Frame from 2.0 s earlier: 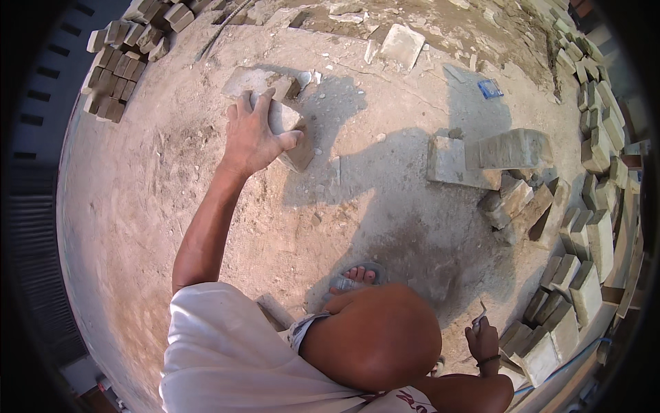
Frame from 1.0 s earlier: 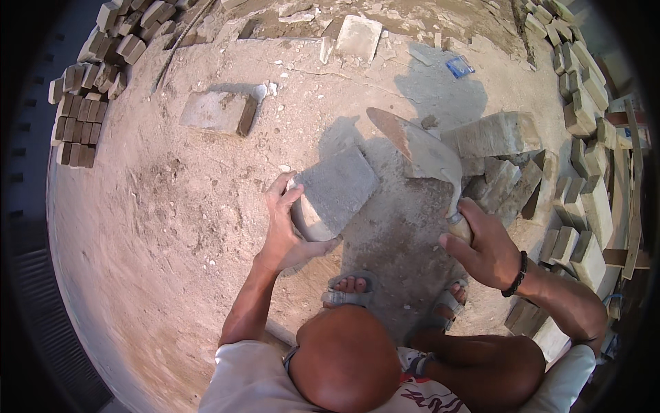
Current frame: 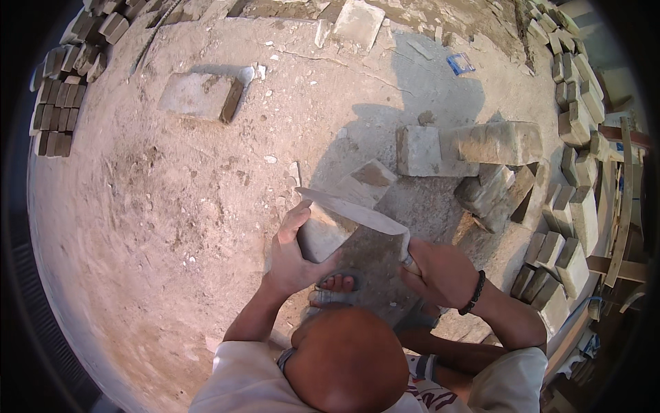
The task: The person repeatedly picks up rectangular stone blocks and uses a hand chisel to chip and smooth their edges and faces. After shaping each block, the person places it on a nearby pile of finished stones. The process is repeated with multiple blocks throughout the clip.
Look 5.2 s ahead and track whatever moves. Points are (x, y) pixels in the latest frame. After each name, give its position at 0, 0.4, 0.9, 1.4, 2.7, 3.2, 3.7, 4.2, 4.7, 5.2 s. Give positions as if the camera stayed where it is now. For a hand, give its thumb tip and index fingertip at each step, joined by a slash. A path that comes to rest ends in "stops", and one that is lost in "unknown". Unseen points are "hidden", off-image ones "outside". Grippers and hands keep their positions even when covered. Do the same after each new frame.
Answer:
metal trowel with wooden handle: (366, 217) (380, 205) (389, 191) (328, 254) (411, 198) (361, 209) (375, 208) (345, 239) (365, 225) (386, 237)
gray rectangular stone block: (345, 210) (346, 222) (332, 226) (323, 222) (320, 219) (302, 220) (302, 226) (306, 225) (317, 226) (316, 228)
left hand: (333, 251)/(304, 209) (328, 257)/(305, 225) (307, 264)/(289, 227) (291, 259)/(268, 228) (281, 231)/(263, 202) (276, 231)/(243, 207) (276, 239)/(247, 213) (280, 251)/(251, 229) (300, 257)/(267, 237) (307, 258)/(270, 236)
right hand: (409, 260)/(418, 243) (396, 254)/(403, 239) (400, 248)/(408, 238) (378, 280)/(385, 269) (407, 246)/(414, 231) (362, 256)/(368, 242) (365, 259)/(372, 245) (342, 290)/(349, 272) (364, 270)/(370, 257) (363, 280)/(371, 274)

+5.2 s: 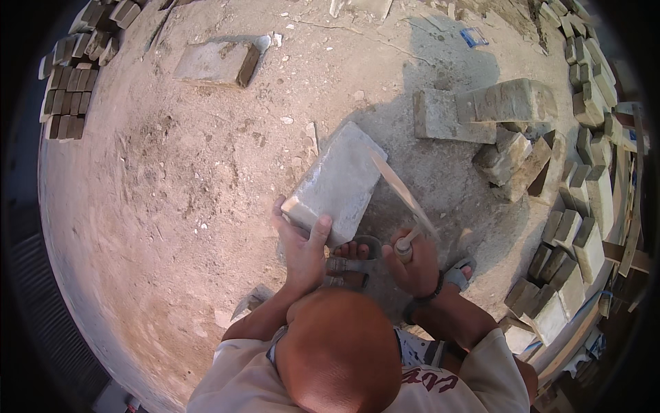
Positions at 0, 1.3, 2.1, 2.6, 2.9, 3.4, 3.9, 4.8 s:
metal trowel with wooden handle: (407, 198) (400, 103) (398, 142) (367, 145) (404, 94) (436, 150) (384, 188) (434, 149)
gray rectangular stone block: (336, 184) (332, 175) (330, 176) (332, 177) (353, 176) (370, 190) (373, 186) (323, 185)
left hand: (326, 213)/(287, 195) (333, 206)/(282, 177) (305, 190)/(274, 175) (328, 204)/(279, 166) (348, 224)/(297, 165) (357, 232)/(334, 177) (356, 232)/(332, 179) (299, 221)/(265, 185)
right hand: (383, 243)/(391, 238) (402, 179)/(410, 166) (403, 188)/(409, 177) (397, 187)/(404, 170) (431, 155)/(441, 135) (440, 224)/(450, 207) (421, 245)/(432, 225) (430, 206)/(437, 195)

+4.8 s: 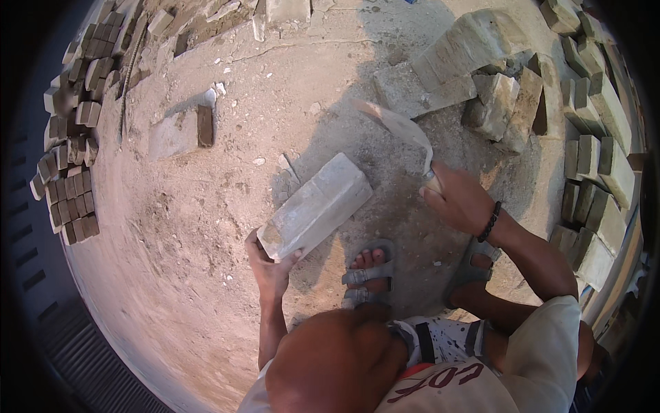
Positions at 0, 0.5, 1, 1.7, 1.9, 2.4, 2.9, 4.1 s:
metal trowel with wooden handle: (407, 132) (371, 156) (398, 161) (386, 155) (409, 212) (430, 201) (378, 100) (409, 176)
gray rectangular stone block: (316, 209) (310, 212) (309, 182) (323, 175) (334, 161) (348, 159) (334, 168) (333, 202)
left hand: (303, 251)/(263, 227) (294, 255)/(251, 231) (273, 197)/(250, 188) (269, 153)/(298, 155) (290, 137)/(313, 151) (305, 130)/(322, 140) (286, 138)/(307, 154) (318, 236)/(308, 202)
right hand: (423, 196)/(429, 179) (390, 228)/(390, 212) (410, 218)/(413, 206) (418, 231)/(421, 209) (482, 232)/(463, 204) (505, 184)/(475, 165) (466, 134)/(444, 105) (413, 231)/(413, 228)

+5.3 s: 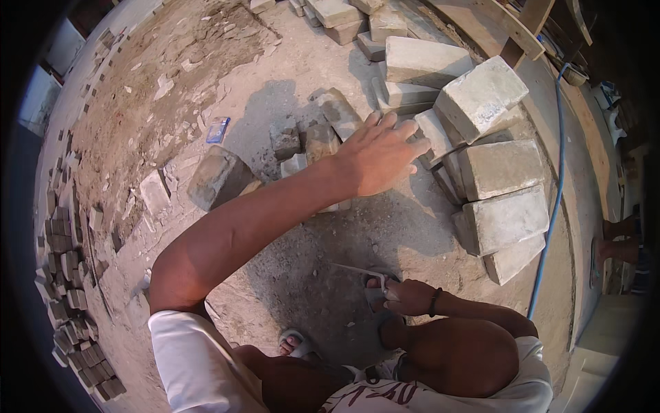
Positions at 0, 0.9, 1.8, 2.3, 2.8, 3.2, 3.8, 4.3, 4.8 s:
metal trowel with wooden handle: (369, 274) (310, 268) (259, 274) (223, 267) (223, 291) (210, 261) (212, 268) (233, 329) (232, 269)
stained rectangular stone block: hidden outside (192, 340) (197, 333) (201, 334) (201, 332) (197, 332) (200, 329) (206, 332)
left hand: (407, 172)/(422, 143) (338, 406)/outside (201, 350)/(205, 332) (208, 348)/(211, 330) (212, 350)/(213, 332) (214, 349)/(215, 331) (210, 348)/(214, 330) (211, 349)/(214, 331) (203, 359)/(205, 339)
right hand: (390, 307)/(389, 289) (341, 286)/(338, 272) (293, 302)/(292, 283) (253, 289)/(254, 275) (246, 302)/(245, 286) (243, 292)/(244, 276) (246, 294)/(246, 280) (264, 321)/(263, 306) (264, 298)/(265, 283)

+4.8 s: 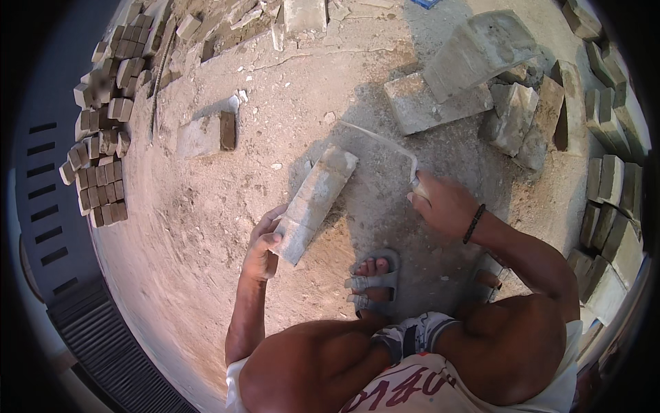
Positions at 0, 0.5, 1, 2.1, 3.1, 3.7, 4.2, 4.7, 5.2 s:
metal trowel with wooden handle: (392, 145) (373, 140) (375, 177) (361, 225) (397, 157) (403, 157) (408, 150) (393, 135) (384, 164)
stained rectangular stone block: (315, 204) (305, 212) (313, 207) (329, 204) (325, 211) (333, 220) (343, 198) (339, 205) (339, 209)
left hand: (282, 235)/(290, 206) (268, 236)/(266, 220) (265, 221)/(288, 217) (279, 224)/(278, 211) (276, 230)/(270, 212) (309, 235)/(296, 219) (337, 243)/(300, 204) (341, 252)/(303, 212) (345, 243)/(305, 209)
right hand: (414, 201)/(421, 184) (382, 207)/(386, 197) (389, 224)/(392, 211) (410, 247)/(415, 229) (419, 206)/(425, 191) (427, 203)/(433, 187) (426, 203)/(435, 190) (414, 197)/(421, 184) (408, 207)/(414, 194)

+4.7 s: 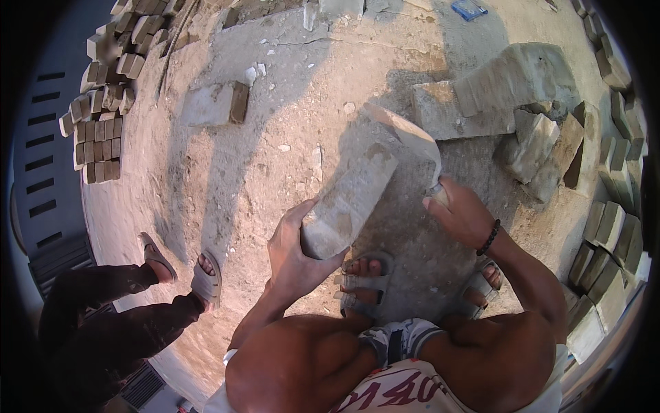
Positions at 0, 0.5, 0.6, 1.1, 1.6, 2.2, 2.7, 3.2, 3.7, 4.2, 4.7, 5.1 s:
metal trowel with wooden handle: (412, 138) (400, 166) (409, 145) (434, 172) (455, 174) (433, 161) (408, 181) (409, 162) (405, 167) (397, 186) (430, 160) (421, 154)
stained rectangular stone block: (349, 200) (349, 205) (352, 202) (380, 190) (396, 161) (352, 195) (350, 197) (338, 206) (339, 202) (369, 187) (354, 174) (332, 168)
left hand: (341, 248)/(310, 201) (347, 240)/(314, 199) (352, 236)/(318, 195) (383, 218)/(358, 166) (395, 191)/(359, 152) (354, 216)/(342, 179) (343, 240)/(320, 195) (320, 255)/(288, 224) (332, 251)/(301, 222) (357, 234)/(327, 192) (352, 212)/(308, 167) (316, 200)/(277, 177)
right hand: (423, 205)/(431, 193) (416, 214)/(423, 201) (424, 218)/(432, 205) (439, 252)/(443, 237) (449, 240)/(455, 223) (419, 253)/(422, 233) (421, 230)/(426, 217) (421, 217)/(424, 206) (422, 221)/(424, 216) (423, 236)/(432, 224) (437, 221)/(447, 208) (442, 209)/(453, 198)

